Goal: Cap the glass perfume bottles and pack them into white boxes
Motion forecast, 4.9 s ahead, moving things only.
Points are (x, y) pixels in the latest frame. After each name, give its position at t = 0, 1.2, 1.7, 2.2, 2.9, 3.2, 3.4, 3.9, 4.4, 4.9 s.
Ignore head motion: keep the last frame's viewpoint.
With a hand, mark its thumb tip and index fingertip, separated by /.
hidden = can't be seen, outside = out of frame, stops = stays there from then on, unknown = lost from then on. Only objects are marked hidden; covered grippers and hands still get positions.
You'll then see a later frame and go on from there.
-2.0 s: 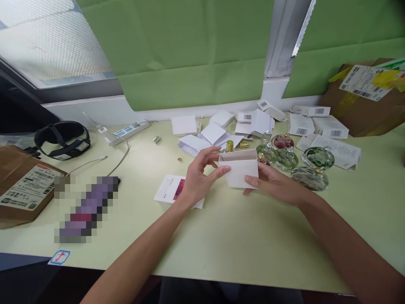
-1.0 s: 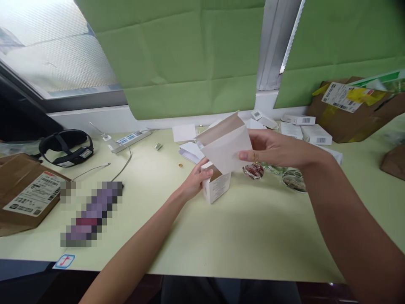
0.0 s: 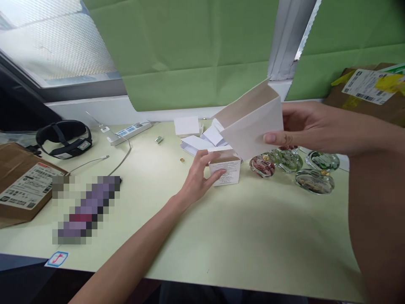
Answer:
white cardboard liner with brown interior: (249, 123) (212, 132) (231, 137) (231, 142) (231, 150) (231, 153) (231, 156) (228, 159) (226, 163) (226, 163)
right hand: (270, 146)/(251, 131) (229, 151)/(222, 133) (244, 156)/(235, 145) unknown

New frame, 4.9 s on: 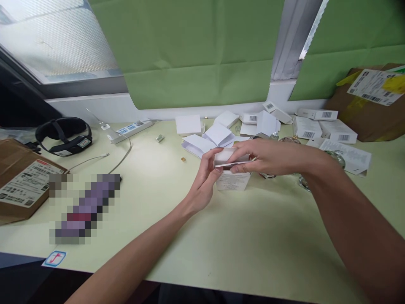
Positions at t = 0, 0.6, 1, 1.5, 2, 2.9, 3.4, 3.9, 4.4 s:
white cardboard liner with brown interior: (229, 163) (229, 167) (226, 172) (223, 159) (224, 158) (226, 160) (227, 155) (227, 158) (216, 153)
white perfume box with red picture: (233, 177) (231, 186) (230, 179) (228, 172) (227, 172) (230, 173) (229, 173) (229, 173) (219, 168)
left hand: (221, 167)/(224, 151) (221, 170)/(225, 154) (221, 175)/(221, 154) (219, 164)/(217, 148) (214, 164)/(216, 148) (222, 167)/(215, 148) (223, 170)/(225, 163) (222, 170)/(225, 166) (214, 161)/(210, 158)
right hand: (234, 170)/(231, 174) (233, 174)/(234, 181) (228, 179)/(228, 185) (230, 160)/(224, 160) (228, 147)/(226, 154) (225, 160)/(230, 164) (226, 152)/(222, 137) (224, 153)/(218, 144) (272, 123)/(270, 117)

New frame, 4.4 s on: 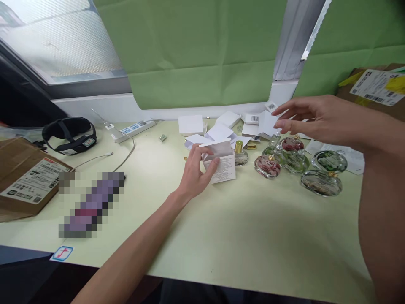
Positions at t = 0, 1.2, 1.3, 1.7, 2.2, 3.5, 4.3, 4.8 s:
white perfume box with red picture: (221, 166) (184, 178) (168, 179) (154, 168) (162, 167) stops
white perfume box with yellow flower picture: (347, 157) (347, 157) (347, 157) (347, 157) hidden (227, 179) (229, 179) (231, 179)
left hand: (217, 160)/(212, 156) (187, 149)/(189, 150) (178, 151)/(180, 153) (159, 146)/(163, 148) (214, 137)/(212, 128) (212, 163)/(210, 163) (214, 161)/(218, 162) (217, 162)/(224, 167)

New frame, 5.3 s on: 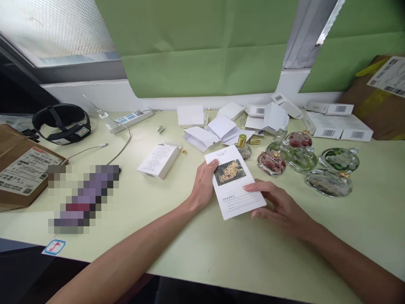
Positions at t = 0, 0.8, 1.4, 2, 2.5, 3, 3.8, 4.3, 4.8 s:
white perfume box with yellow flower picture: (235, 182) (236, 190) (230, 189) (229, 188) (231, 199) (231, 199) (231, 199) (231, 199) (231, 192)
white folded cardboard liner: (223, 127) (223, 127) (223, 127) (223, 121) (263, 112) (259, 158) (270, 173) (265, 180) (282, 136)
left hand: (218, 159)/(227, 166) (234, 175)/(231, 169) (229, 176)/(227, 165) (227, 172)/(226, 165) (218, 156)/(223, 154) (251, 195)/(245, 152) (249, 161)/(244, 135) (257, 183)/(246, 136) (230, 205)/(226, 164)
right hand: (251, 216)/(247, 192) (304, 113)/(302, 113) (243, 122)/(243, 120) (224, 119)/(225, 111) (297, 105)/(291, 105) (283, 165)/(276, 168) (275, 155)/(241, 161) (272, 184)/(248, 155) (290, 147)/(281, 130)

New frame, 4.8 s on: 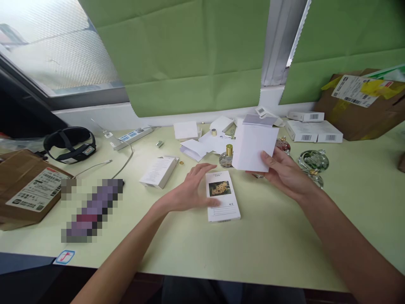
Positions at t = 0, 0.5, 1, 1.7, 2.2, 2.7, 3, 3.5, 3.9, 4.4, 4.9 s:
white perfume box with yellow flower picture: (221, 195) (222, 205) (224, 193) (245, 217) (251, 202) (239, 183) (238, 183) (235, 185) stops
white folded cardboard liner: (254, 145) (259, 144) (267, 140) (247, 158) (268, 139) (255, 149) (249, 151) (247, 157) (244, 159) (240, 162) (238, 163)
left hand: (220, 206)/(217, 171) (214, 185)/(213, 180) (234, 173)/(219, 177) (237, 185)/(239, 183) (245, 197)/(237, 171) (234, 185)/(226, 164) (232, 185)/(223, 163) (230, 181)/(223, 161) (226, 178)/(224, 162) stops
right hand: (262, 153)/(256, 140) (263, 153)/(256, 142) (273, 152)/(257, 141) (244, 179)/(242, 175) (261, 157)/(259, 157) (256, 164)/(251, 150) (248, 169)/(247, 152) (246, 172)/(249, 155) (243, 174)/(246, 163) (258, 166)/(258, 150) (252, 171)/(252, 156)

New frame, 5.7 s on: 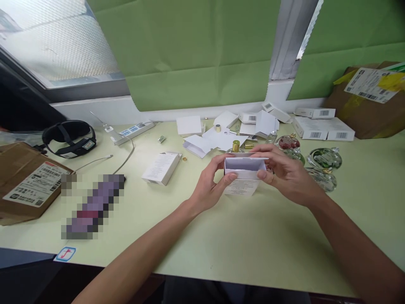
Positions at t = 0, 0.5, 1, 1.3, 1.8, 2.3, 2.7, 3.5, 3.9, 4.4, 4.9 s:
white perfume box with yellow flower picture: (242, 184) (242, 184) (242, 185) (243, 184) (247, 190) (248, 185) (245, 182) (219, 170) (221, 168) (224, 169) (227, 174)
white folded cardboard liner: (245, 166) (244, 170) (242, 173) (241, 173) (246, 174) (246, 170) (244, 169) (218, 156) (220, 157) (222, 159) (225, 164)
clear glass perfume bottle with gold cap: (235, 151) (235, 151) (235, 151) (235, 151) (235, 151) (235, 151) (235, 151) (235, 151) (237, 154) (242, 136) hidden
left hand: (234, 175)/(234, 157) (235, 176)/(235, 159) (234, 177)/(238, 162) (232, 177)/(237, 163) (243, 190)/(242, 170) (238, 183)/(242, 179) (237, 181)/(239, 179) (208, 157)/(211, 152) (212, 160)/(215, 153) (218, 164)/(218, 153) (221, 167)/(220, 155)
right hand: (257, 174)/(248, 160) (253, 181)/(245, 171) (251, 173)/(247, 172) (252, 168)/(252, 173) (256, 164)/(254, 167) (257, 164)/(262, 152) (254, 165)/(253, 156) (237, 157)/(231, 135) (234, 157)/(226, 137) (250, 138)/(244, 107) unknown

